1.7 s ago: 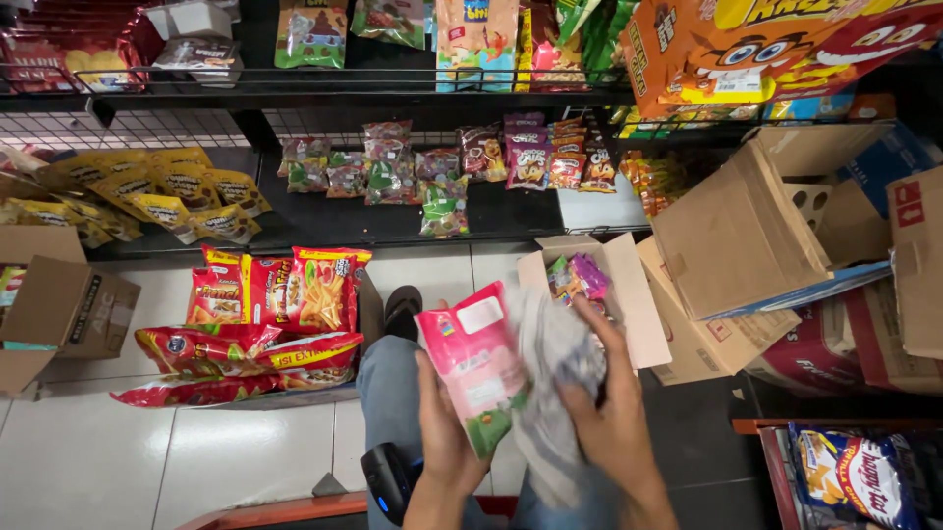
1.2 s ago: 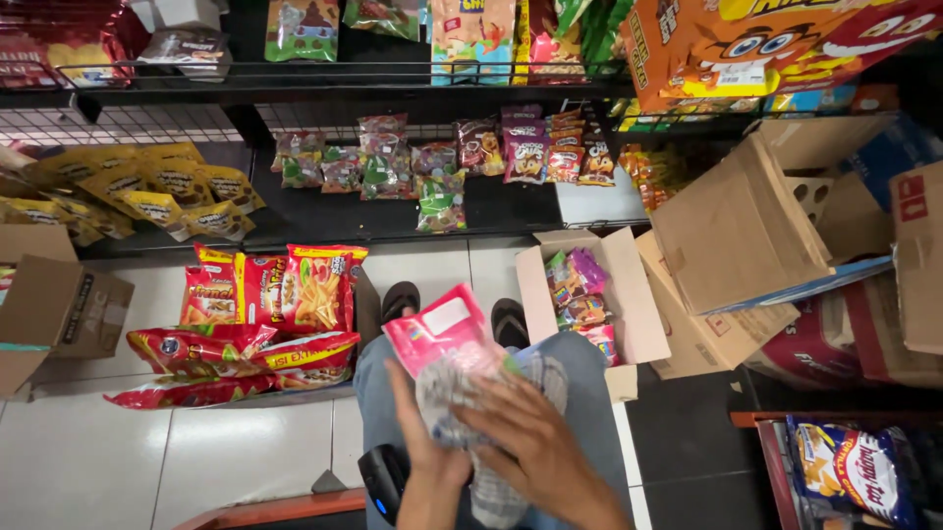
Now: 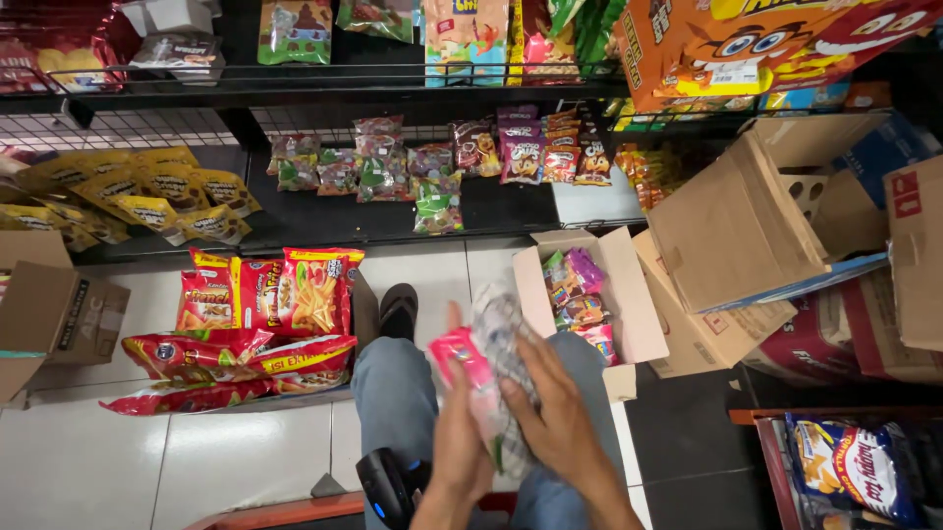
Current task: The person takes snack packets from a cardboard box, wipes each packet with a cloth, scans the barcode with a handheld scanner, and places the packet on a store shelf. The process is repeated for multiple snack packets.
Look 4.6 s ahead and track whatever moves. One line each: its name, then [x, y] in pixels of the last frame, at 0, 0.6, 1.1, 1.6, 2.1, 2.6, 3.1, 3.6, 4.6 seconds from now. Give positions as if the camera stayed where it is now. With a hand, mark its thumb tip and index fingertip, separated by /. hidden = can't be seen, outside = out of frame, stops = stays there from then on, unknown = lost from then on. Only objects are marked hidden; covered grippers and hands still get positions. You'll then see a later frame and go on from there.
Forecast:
pink and green strawberry snack packet: [471, 386] [504, 389] [476, 381] [450, 363] [310, 430] [307, 392] [378, 303] [408, 312] [407, 310]
checkered cloth: [505, 361] [577, 358] [471, 434] [469, 415] [602, 420] [584, 428] stops
black handheld barcode scanner: [387, 486] [387, 486] [387, 486] [387, 486] [387, 486] [354, 507] [463, 386] [455, 395] [457, 394]
left hand: [451, 357]/[457, 312] [462, 346]/[471, 329] [462, 355]/[483, 328] [440, 362]/[458, 321] [266, 409]/[314, 350] [265, 386]/[289, 362] [359, 313]/[355, 300] [378, 313]/[397, 306] [372, 313]/[401, 311]
right hand: [510, 377]/[525, 330] [585, 372]/[601, 341] [473, 495]/[442, 459] [475, 444]/[454, 399] [573, 447]/[550, 394] [407, 529]/[394, 457] [470, 416]/[471, 414] [465, 421]/[471, 380] [466, 417]/[472, 387]

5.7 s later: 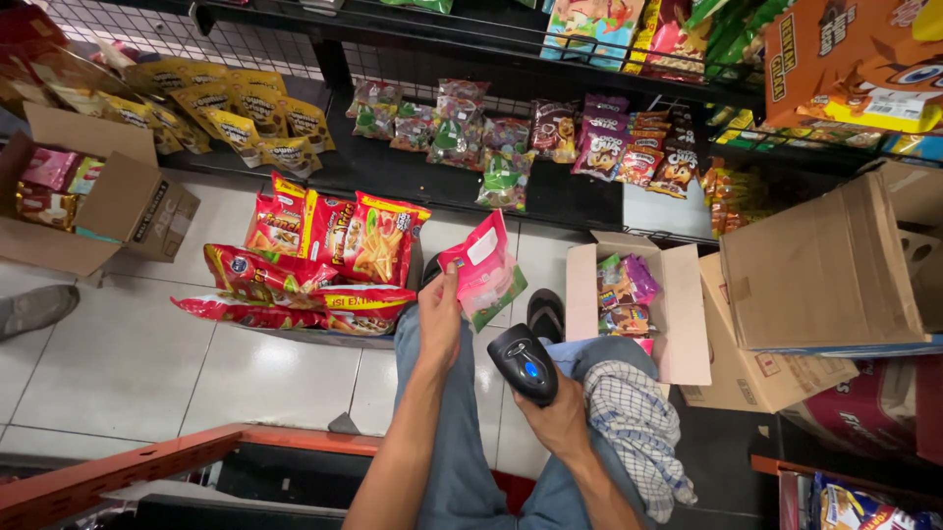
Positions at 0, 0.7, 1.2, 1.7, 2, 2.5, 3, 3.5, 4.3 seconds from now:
pink and green strawberry snack packet: [482, 271] [480, 272] [480, 271] [430, 256] [369, 290] [376, 318] [438, 333] [468, 298] [540, 372]
checkered cloth: [635, 428] [635, 428] [635, 428] [635, 428] [635, 428] [635, 428] [635, 428] [640, 420] [705, 395]
black handheld barcode scanner: [525, 364] [522, 365] [521, 365] [456, 432] [425, 449] [428, 447] [415, 432] stops
left hand: [450, 266]/[475, 268] [450, 267]/[476, 270] [449, 266]/[475, 267] [380, 261]/[406, 240] [350, 267]/[368, 257] [358, 276]/[394, 258] [421, 280]/[460, 269] [443, 267]/[463, 273] [556, 296]/[556, 305]
right hand: [516, 389]/[526, 360] [514, 389]/[526, 359] [513, 392]/[522, 361] [476, 466]/[475, 410] [457, 482]/[444, 423] [437, 480]/[431, 416] [510, 496]/[513, 429] [640, 437]/[669, 384] [593, 381]/[584, 359]

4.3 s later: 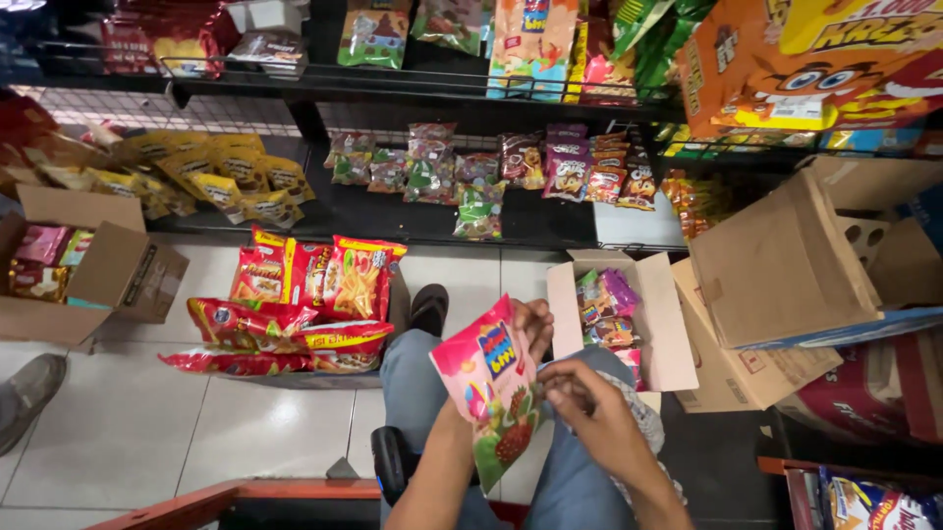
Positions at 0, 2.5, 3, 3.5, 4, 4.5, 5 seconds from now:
pink and green strawberry snack packet: [492, 389] [439, 30] [438, 24] [460, 50] stops
pink and green strawberry snack packet: [628, 364] [628, 364] [628, 364] [628, 364] [628, 364] [677, 377] [683, 378]
right hand: [553, 394]/[544, 374] [434, 42]/[444, 31] [411, 51]/[436, 49] [499, 149]/[505, 136] [724, 416]/[718, 414] [694, 380]/[692, 381] [702, 380]/[697, 390]

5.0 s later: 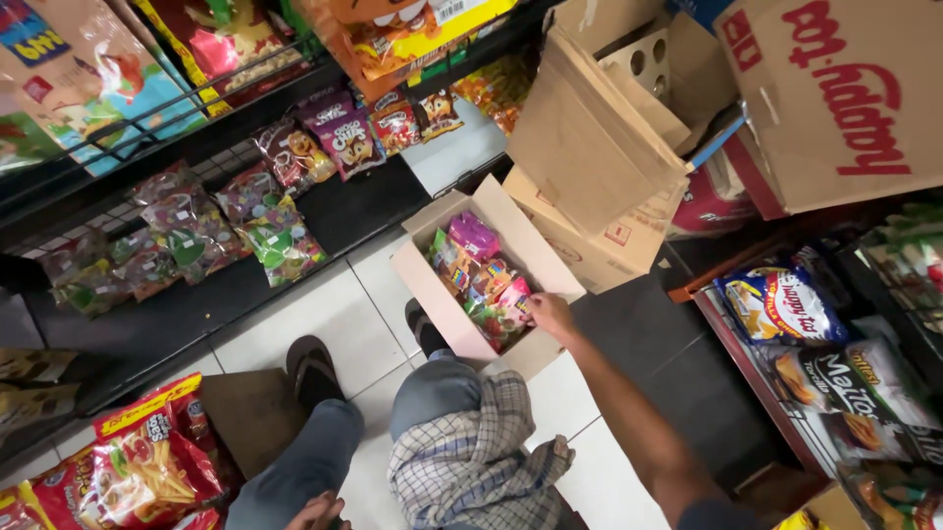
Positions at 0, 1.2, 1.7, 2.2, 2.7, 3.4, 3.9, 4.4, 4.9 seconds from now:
pink and green strawberry snack packet: [508, 308] [297, 497] [332, 484] [403, 449] [379, 513] [317, 519] [375, 474] [360, 505] [339, 522]
checkered cloth: [471, 459] [471, 459] [471, 459] [471, 459] [472, 448] [473, 431] [384, 476] [387, 494] [403, 523]
left hand: [320, 501]/[325, 481] outside outside outside outside outside outside outside outside
right hand: [525, 297]/[527, 307] outside outside outside outside outside outside outside outside

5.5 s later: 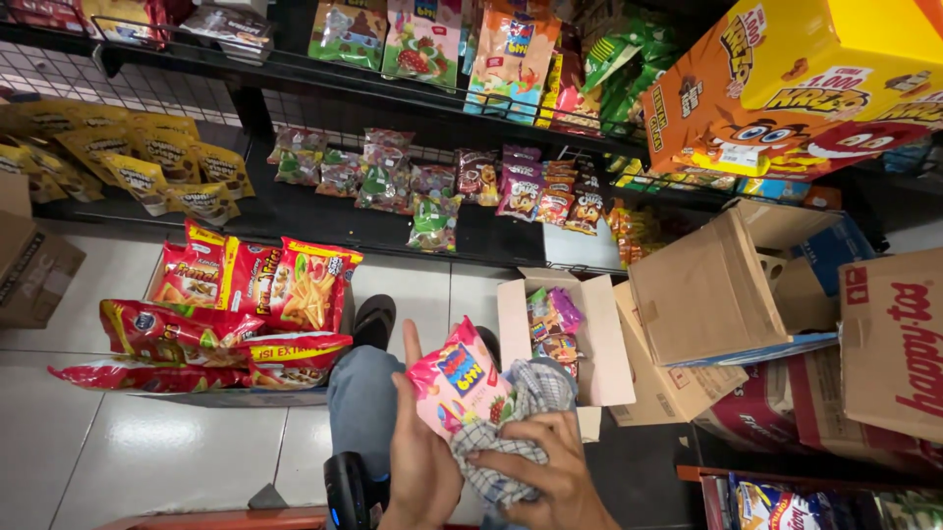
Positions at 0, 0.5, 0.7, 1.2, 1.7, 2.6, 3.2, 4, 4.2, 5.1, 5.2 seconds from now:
pink and green strawberry snack packet: [464, 392] [494, 410] [467, 399] [472, 401] [475, 410] [494, 399] [492, 376] [482, 407] [492, 370] [509, 359] [464, 398]
checkered cloth: [508, 442] [529, 426] [501, 410] [528, 435] [550, 451] [527, 461] [491, 417] [511, 424] [491, 418] stops
left hand: [394, 372]/[414, 320] [458, 393]/[481, 346] [439, 381]/[456, 333] [399, 376]/[421, 325] [394, 370]/[411, 323] [457, 384]/[466, 340] [452, 395]/[478, 366] [475, 408]/[511, 401] [449, 395]/[479, 365] [458, 419]/[488, 401] [458, 414]/[490, 392]
right hand: [505, 505]/[481, 452] [525, 383]/[530, 337] [482, 420]/[492, 367] [528, 408]/[532, 377] [548, 420]/[553, 385] [541, 508]/[506, 455] [474, 432]/[470, 376] [517, 403]/[510, 353] [481, 431]/[484, 377] [491, 431]/[486, 377] [499, 407]/[499, 358]

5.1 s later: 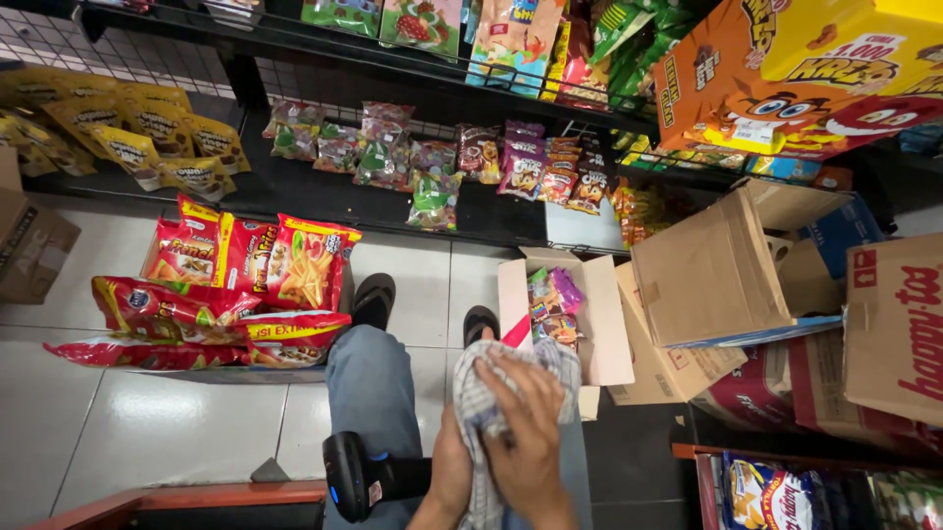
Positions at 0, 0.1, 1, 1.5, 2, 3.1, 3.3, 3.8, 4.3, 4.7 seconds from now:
pink and green strawberry snack packet: [510, 346] [464, 384] [430, 362] [431, 371] [406, 358] [414, 358] stops
checkered cloth: [489, 412] [493, 414] [588, 413] [560, 422] stops
black handheld barcode scanner: [349, 476] [349, 476] [349, 476] [349, 476] [464, 440] [490, 452] [500, 450] [492, 450] stops
left hand: [458, 405]/[488, 388] [458, 400]/[490, 379] [348, 362]/[357, 314] [345, 369]/[357, 319] [323, 367]/[336, 312] [350, 357]/[363, 309] [354, 354]/[368, 309] stops
right hand: [491, 419]/[487, 365] [500, 396]/[501, 345] [603, 418]/[621, 383] [420, 518]/[423, 437] [444, 451]/[448, 441] [501, 500]/[504, 433] [505, 495]/[509, 442] [501, 496]/[506, 437] [497, 494]/[502, 439] [492, 490]/[496, 444]

